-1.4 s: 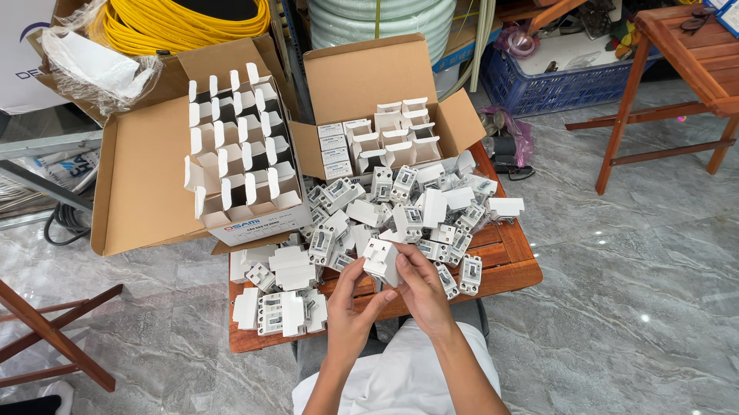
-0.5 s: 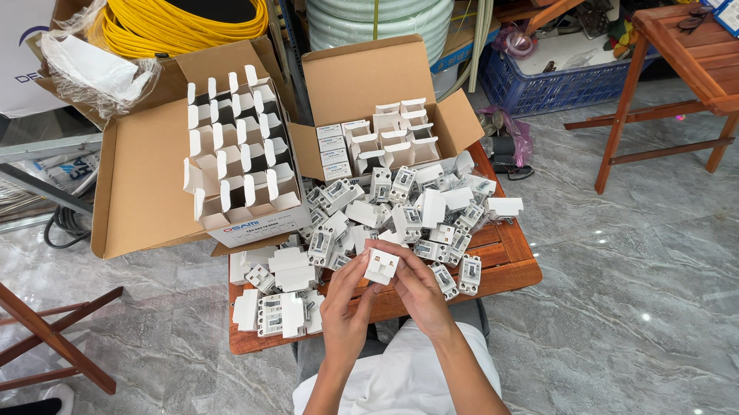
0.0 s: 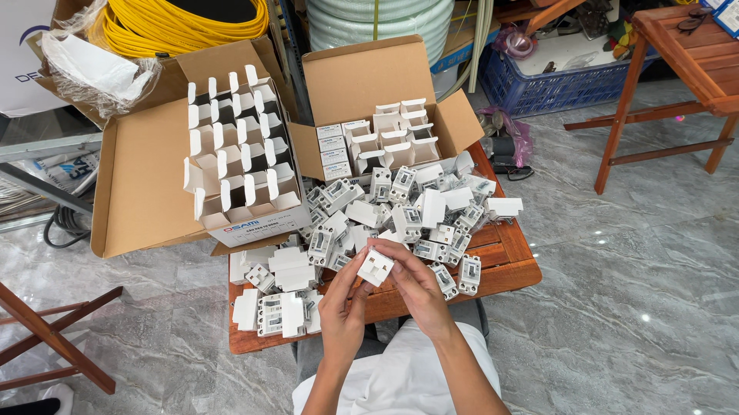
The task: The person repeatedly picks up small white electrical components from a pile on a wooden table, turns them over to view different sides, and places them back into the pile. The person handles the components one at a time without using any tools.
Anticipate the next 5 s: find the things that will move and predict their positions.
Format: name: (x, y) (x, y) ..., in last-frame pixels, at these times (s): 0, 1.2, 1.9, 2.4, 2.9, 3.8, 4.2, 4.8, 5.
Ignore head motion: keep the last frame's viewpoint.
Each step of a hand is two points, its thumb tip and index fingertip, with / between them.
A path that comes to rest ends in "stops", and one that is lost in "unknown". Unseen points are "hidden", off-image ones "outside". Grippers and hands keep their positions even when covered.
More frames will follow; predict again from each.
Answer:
left hand: (363, 291)/(366, 257) (353, 274)/(354, 259) (349, 274)/(351, 266) (355, 275)/(351, 268) (358, 274)/(352, 253) (370, 283)/(357, 251) (375, 285)/(365, 254) stops
right hand: (394, 265)/(374, 250) (398, 262)/(377, 244) (396, 260)/(372, 248) (400, 258)/(374, 247) (398, 256)/(376, 241) (392, 261)/(381, 238) (394, 262)/(384, 241) (375, 279)/(369, 248) (374, 275)/(369, 251)

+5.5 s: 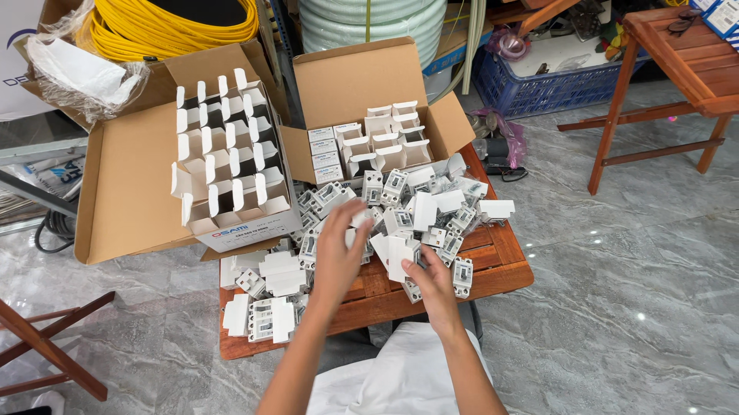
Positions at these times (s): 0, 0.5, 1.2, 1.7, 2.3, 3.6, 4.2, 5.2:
white circuit breaker: (402, 258) (420, 251) (427, 251) (432, 277) (362, 300) (352, 300) hidden hidden
small white cardboard box: (348, 133) (347, 130) (345, 110) (351, 263) (351, 325) (355, 301) (353, 307) (359, 309)
left hand: (372, 217)/(368, 203) (355, 125)/(348, 139) (338, 112)/(330, 102) (382, 269)/(337, 235) (374, 322)/(347, 287) (381, 315)/(345, 281) (373, 314)/(357, 292) (373, 313)/(347, 309)
right hand: (403, 260)/(404, 243) (422, 254)/(420, 239) (428, 255)/(426, 238) (439, 278)/(434, 257) (360, 309)/(365, 285) (349, 324)/(351, 306) (373, 318)/(375, 294) (396, 289)/(399, 271)

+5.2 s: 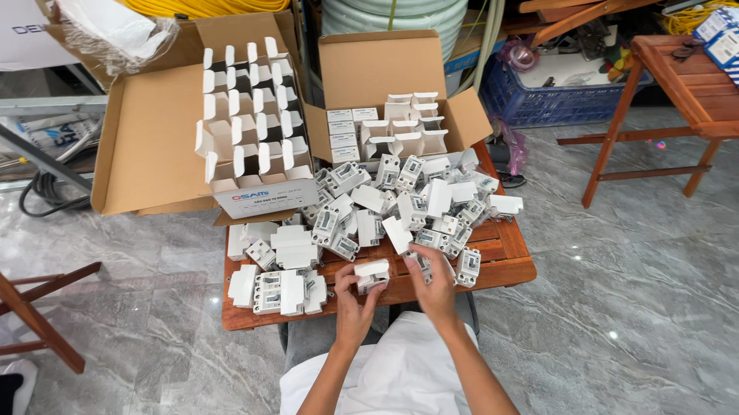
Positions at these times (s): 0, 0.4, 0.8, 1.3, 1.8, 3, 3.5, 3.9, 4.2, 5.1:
small clear plastic packet: hidden hidden (494, 215) (432, 234) (386, 262) hidden hidden hidden hidden hidden
left hand: (380, 286)/(357, 279) (379, 285)/(374, 277) (390, 283)/(385, 263) (389, 281)/(386, 255) (388, 281)/(384, 254) (375, 283)/(365, 257) (369, 283)/(355, 265) (367, 278)/(371, 266) (367, 282)/(373, 269) (364, 289)/(358, 267)
right hand: (406, 262)/(410, 246) (493, 223)/(489, 212) (495, 216)/(494, 216) (438, 232)/(436, 231) (393, 263)/(392, 256) (394, 274)/(398, 252) (382, 280)/(381, 277) (382, 272)/(377, 263) (382, 275)/(377, 269) (380, 288)/(378, 259)

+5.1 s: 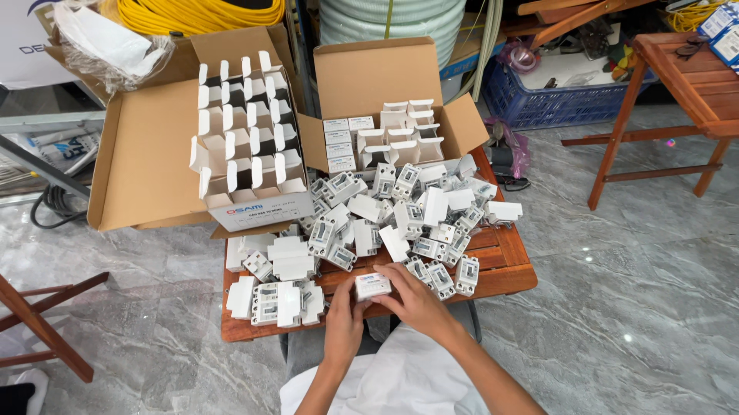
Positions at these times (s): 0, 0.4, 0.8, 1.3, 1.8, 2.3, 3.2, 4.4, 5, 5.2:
small white cardboard box: (372, 286) (406, 160) (370, 107) (366, 122) (363, 121) (364, 129) stops
white circuit breaker: (394, 243) (394, 243) (394, 243) (394, 243) (394, 243) (394, 243) (401, 262) (366, 267) (376, 261) (370, 255)
left hand: (362, 299)/(356, 277) (386, 209)/(366, 185) (388, 187)/(357, 167) (387, 185)/(360, 167) (385, 185)/(358, 169) (380, 192)/(359, 168) (404, 288)/(393, 243) (382, 296)/(345, 261) (381, 302)/(368, 285) (373, 293)/(356, 258)
right hand: (377, 298)/(374, 269) (412, 175)/(421, 146) (371, 115)/(370, 94) (366, 131)/(367, 113) (364, 128)/(367, 124) (406, 163)/(400, 149) (415, 272)/(415, 259) (388, 291)/(382, 258) (396, 254)/(383, 240) (392, 257)/(380, 238)

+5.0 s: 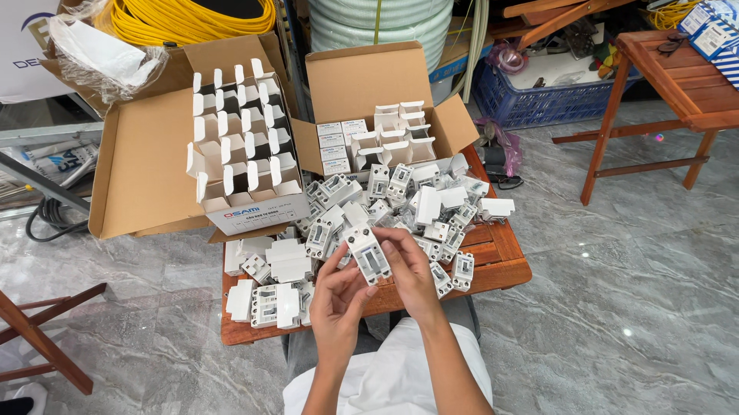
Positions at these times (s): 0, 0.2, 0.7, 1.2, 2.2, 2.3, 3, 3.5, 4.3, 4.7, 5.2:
white circuit breaker: (367, 254) (361, 248) (361, 233) (361, 220) (354, 221) (353, 221) (358, 218) (362, 220) (375, 228) stops
left hand: (372, 291)/(359, 275) (364, 283)/(346, 249) (359, 266)/(350, 229) (351, 249)/(342, 214) (349, 244)/(338, 206) (348, 245)/(339, 207) (349, 238)/(340, 207) (359, 243)/(347, 208) (363, 250)/(362, 221) (365, 252)/(364, 221) (370, 256)/(365, 226)
right hand: (385, 244)/(372, 231) (381, 248)/(370, 230) (380, 242)/(373, 215) (380, 219)/(370, 196) (369, 216)/(361, 191) (368, 217)/(361, 192) (374, 213)/(364, 192) (377, 212)/(368, 190) (366, 238)/(374, 200) (366, 234)/(375, 201) (368, 227)/(372, 197)

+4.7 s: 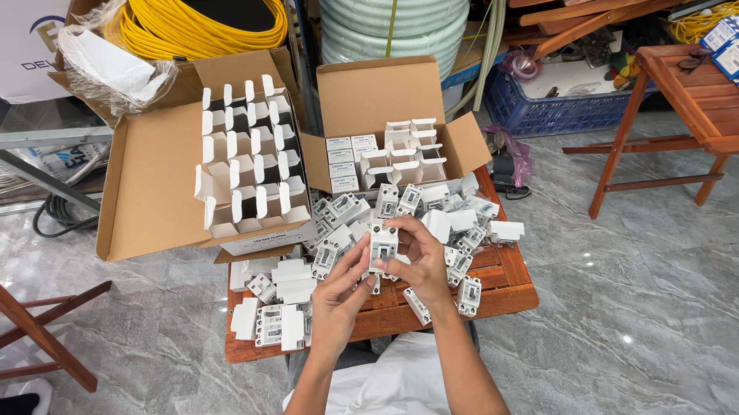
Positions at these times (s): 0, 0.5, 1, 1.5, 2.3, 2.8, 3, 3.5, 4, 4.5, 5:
white circuit breaker: (383, 249) (384, 250) (367, 244) (367, 246) (366, 246) (363, 243) (365, 243) (359, 245) (366, 246) stops
left hand: (374, 280)/(374, 250) (379, 285)/(375, 253) (363, 278)/(358, 244) (364, 277)/(351, 242) (362, 276)/(351, 241) (360, 274)/(351, 241) (361, 275)/(353, 243) (363, 279)/(339, 239) (366, 279)/(353, 247) stops
right hand: (376, 261)/(386, 227) (378, 255)/(383, 223) (383, 243)/(377, 211) (381, 247)/(372, 215) (369, 271)/(362, 246) (369, 269)/(367, 243) (370, 269)/(375, 221) (378, 260)/(374, 223) (389, 256)/(380, 221) (389, 258)/(379, 222) (389, 262)/(381, 224)

